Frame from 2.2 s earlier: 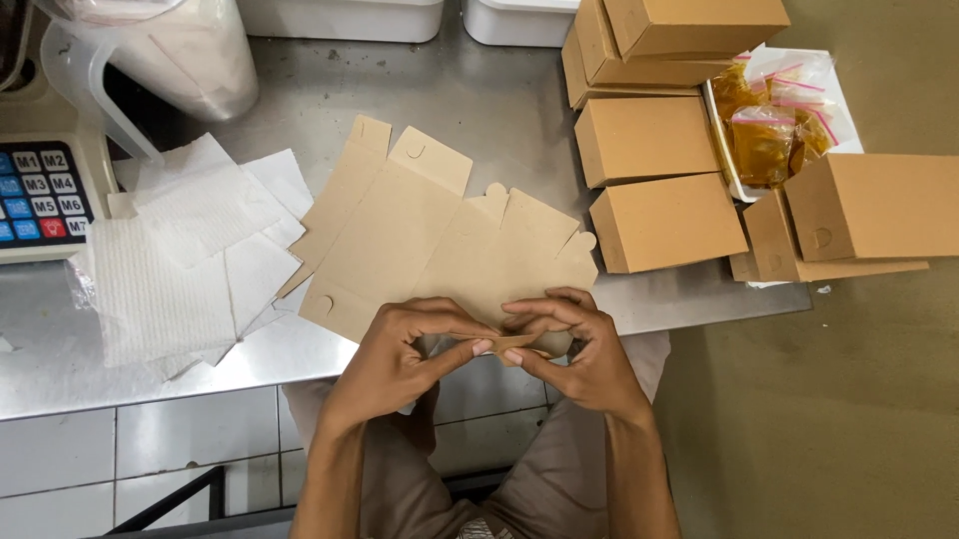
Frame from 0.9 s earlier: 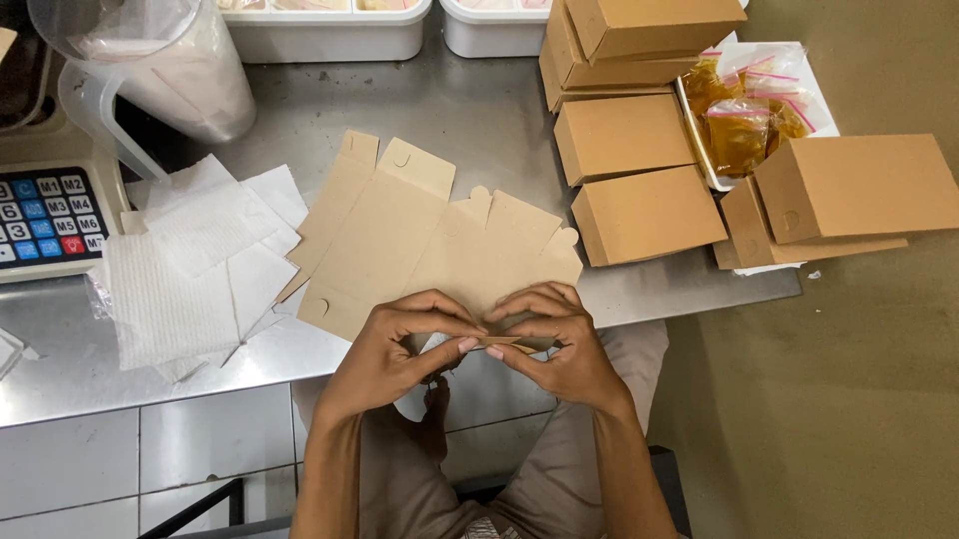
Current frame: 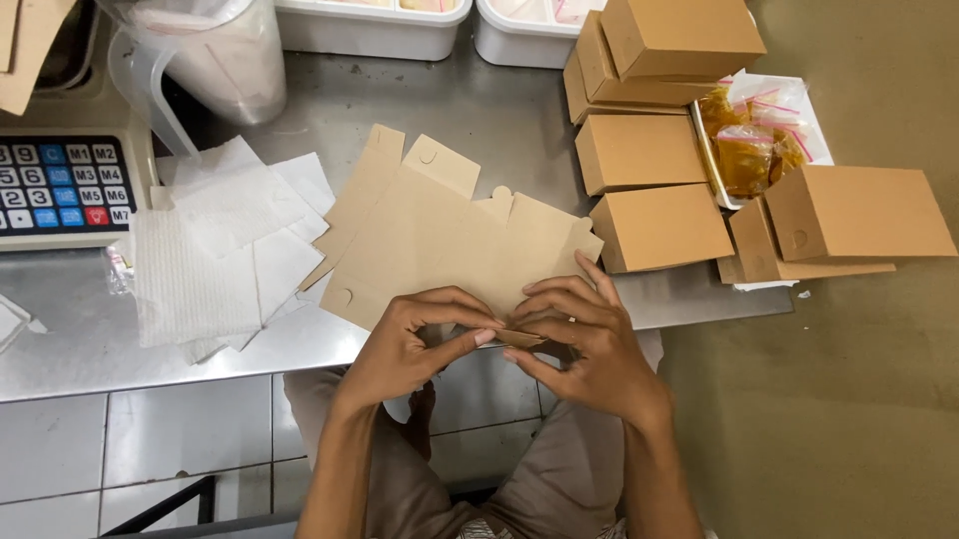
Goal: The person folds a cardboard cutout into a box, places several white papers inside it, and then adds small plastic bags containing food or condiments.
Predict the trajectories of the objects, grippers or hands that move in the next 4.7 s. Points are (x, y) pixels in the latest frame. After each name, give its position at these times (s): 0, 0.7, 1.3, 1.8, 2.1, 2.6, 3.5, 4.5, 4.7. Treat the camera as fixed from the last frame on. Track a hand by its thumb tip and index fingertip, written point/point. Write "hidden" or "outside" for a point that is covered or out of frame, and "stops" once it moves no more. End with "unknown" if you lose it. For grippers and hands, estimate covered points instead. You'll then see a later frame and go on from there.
brown cardboard box cutout: (454, 250) (464, 252) (515, 243) (543, 284) (537, 266) (526, 268) (506, 268) (514, 271) (517, 269)
left hand: (493, 339)/(509, 325) (481, 344)/(490, 342) (485, 350)/(483, 361) (430, 302)/(453, 314) (412, 296)/(430, 297) (531, 404)/(521, 389) (457, 380)/(455, 382) (465, 370)/(432, 389) (472, 369)/(430, 394)
right hand: (502, 349)/(514, 343) (582, 343)/(609, 276) (611, 311)/(645, 239) (593, 345)/(585, 338) (512, 308)/(507, 303) (580, 303)/(547, 295) (506, 347)/(492, 350) (488, 338)/(476, 315) (490, 341)/(478, 321)

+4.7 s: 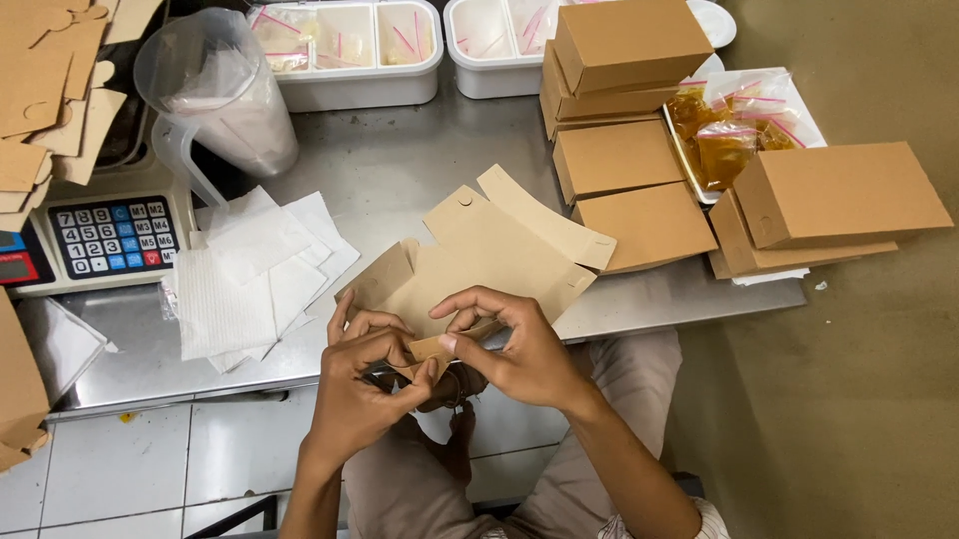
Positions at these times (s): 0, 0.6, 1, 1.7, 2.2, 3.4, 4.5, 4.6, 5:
brown cardboard box cutout: (469, 273) (477, 264) (477, 263) (463, 260) (493, 277) (394, 265) (416, 292) stops
left hand: (436, 365)/(397, 387) (439, 354)/(419, 333) (442, 354)/(429, 340) (429, 351)/(418, 330) (441, 382)/(428, 371) (452, 375)/(441, 338) (469, 381)/(460, 362) (469, 377)/(461, 359) (465, 345)/(453, 329)
right hand: (443, 336)/(434, 320) (455, 342)/(446, 324) (455, 343)/(450, 326) (543, 334)/(527, 327) (511, 331)/(515, 283) (506, 345)/(471, 313) (483, 326)/(489, 322) (481, 326)/(489, 321) (470, 334)/(483, 336)

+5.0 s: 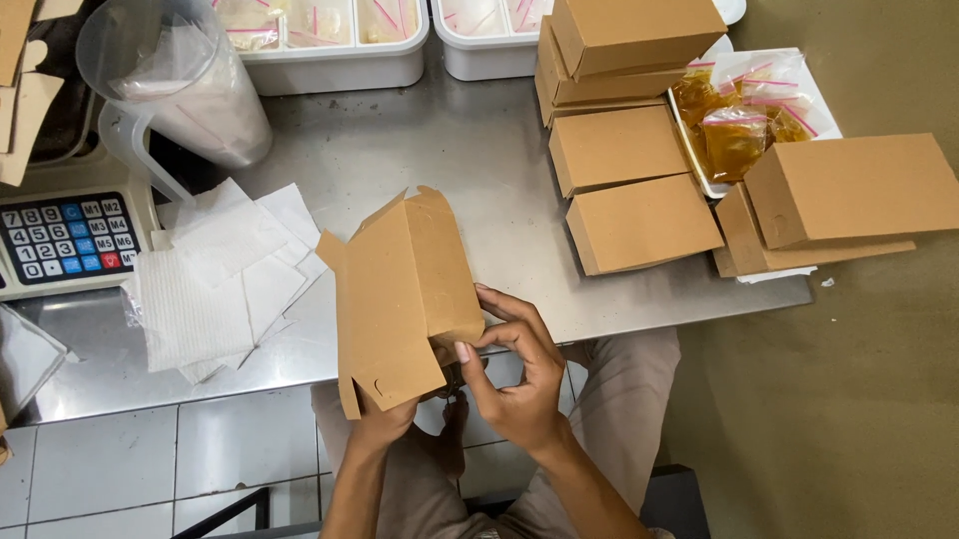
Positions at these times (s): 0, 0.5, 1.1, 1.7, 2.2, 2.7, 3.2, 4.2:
brown cardboard box cutout: (400, 299) (397, 295) (404, 309) (473, 355) (454, 383) (459, 363) (459, 367) (475, 362)
left hand: (458, 346)/(446, 330) (455, 347)/(432, 331) (443, 352)/(430, 336) (452, 338)/(459, 338) (424, 424)/(455, 371) (462, 427)/(472, 406) (488, 447)/(493, 434) (497, 493)/(531, 472)
right hand: (462, 344)/(476, 346) (488, 351)/(480, 336) (543, 336)/(519, 282) (529, 384)/(536, 306) (501, 419)/(522, 357) (540, 451)/(539, 437) (534, 433)/(547, 434) (575, 461)/(540, 355)

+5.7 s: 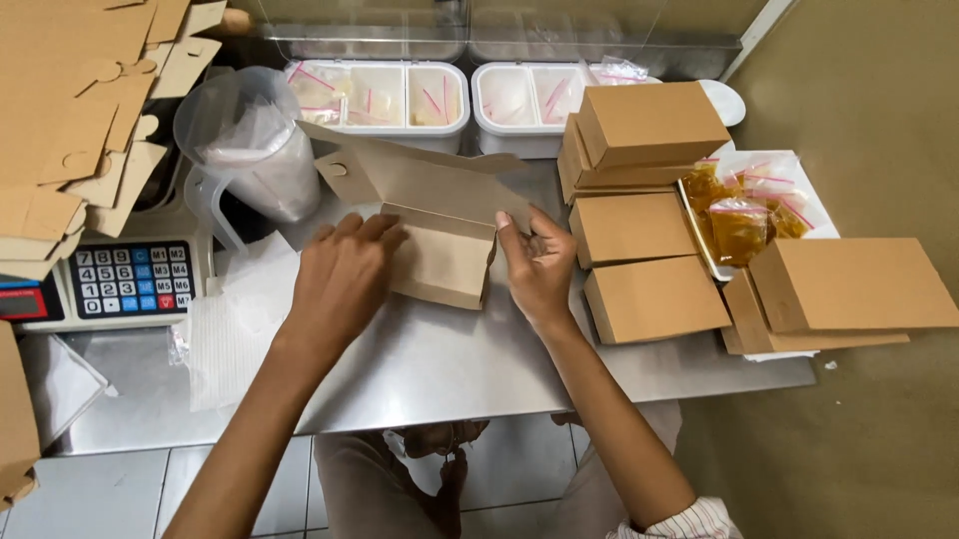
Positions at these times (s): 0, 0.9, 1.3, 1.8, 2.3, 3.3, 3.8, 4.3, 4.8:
brown cardboard box cutout: (432, 225) (454, 209) (447, 207) (443, 210) (433, 205) (428, 202) (426, 202) (467, 222) (500, 237)
left hand: (379, 248)/(400, 240) (462, 211)/(453, 202) (473, 235)/(470, 226) (476, 243)/(468, 232) (471, 238)/(458, 226) (477, 241)/(459, 230) (477, 234)/(444, 222) (393, 186)/(370, 164) (458, 231)/(464, 231)
right hand: (510, 225)/(503, 213) (514, 209)/(513, 200) (503, 230)/(501, 222) (495, 229)/(490, 219) (487, 230)/(485, 217) (469, 243)/(502, 221) (479, 241)/(507, 203) (545, 218)/(566, 196) (500, 255)/(487, 268)

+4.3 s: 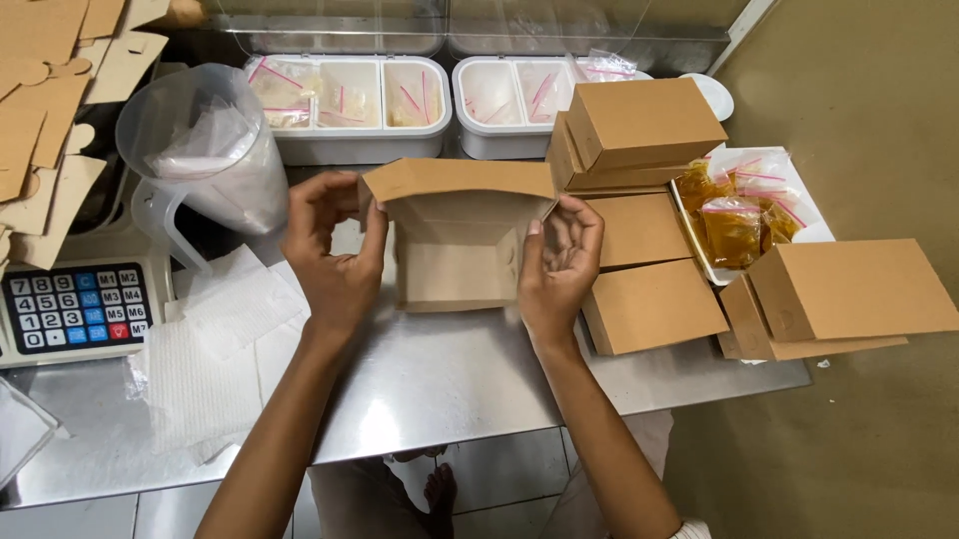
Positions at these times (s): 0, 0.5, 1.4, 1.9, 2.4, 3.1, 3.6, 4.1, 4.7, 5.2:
brown cardboard box cutout: (457, 235) (494, 251) (515, 232) (516, 231) (521, 237) (516, 236) (517, 235) (516, 228) (439, 227) (427, 229)
left hand: (376, 198)/(349, 177) (448, 245)/(455, 246) (463, 241)/(468, 232) (464, 245)/(470, 237) (462, 245)/(473, 235) (454, 238)/(460, 228) (458, 242)/(466, 233) (459, 236)/(450, 221) (369, 197)/(357, 191) (352, 178)/(336, 149)
right hand: (540, 226)/(562, 203) (495, 270)/(481, 283) (493, 245)/(493, 254) (492, 246)/(489, 251) (484, 248)/(480, 251) (475, 252)/(480, 249) (472, 253)/(480, 244) (479, 263)/(465, 238) (424, 308)/(414, 307) (422, 320)/(420, 322)

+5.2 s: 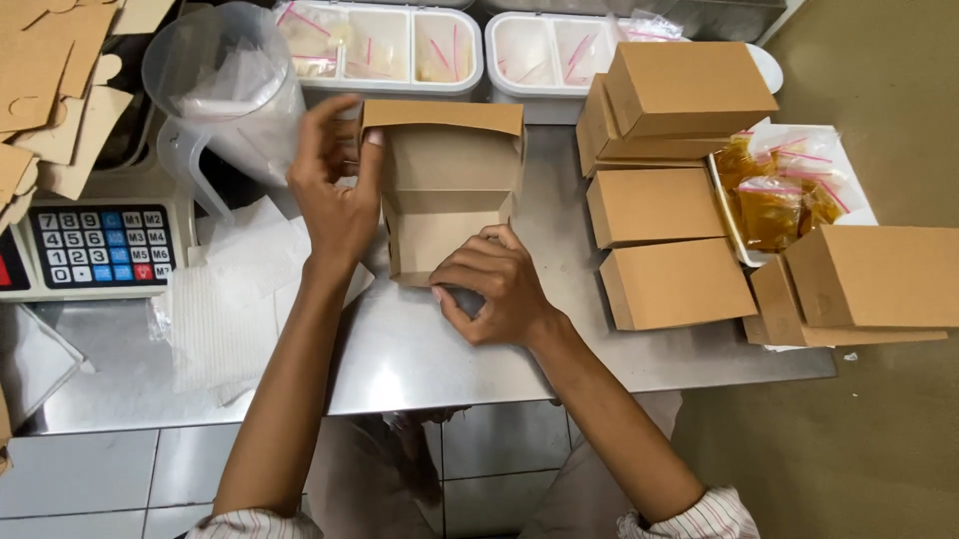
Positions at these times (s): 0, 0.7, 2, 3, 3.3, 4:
brown cardboard box cutout: (447, 192) (456, 180) (430, 175) (438, 177) (437, 182) (442, 142)
white textured paper sheet: (220, 329) (220, 329) (210, 323) (58, 305) (241, 233) (443, 224)
left hand: (373, 133)/(357, 101) (389, 164)/(382, 113) (271, 300)/(245, 279) (32, 347)/(27, 345) (174, 275)/(188, 256) (387, 212)/(398, 204)
right hand: (437, 286)/(434, 288) (468, 262)/(435, 254) (459, 260)/(440, 257) (458, 267)/(438, 256) (456, 267)/(438, 253) (479, 282)/(487, 280)

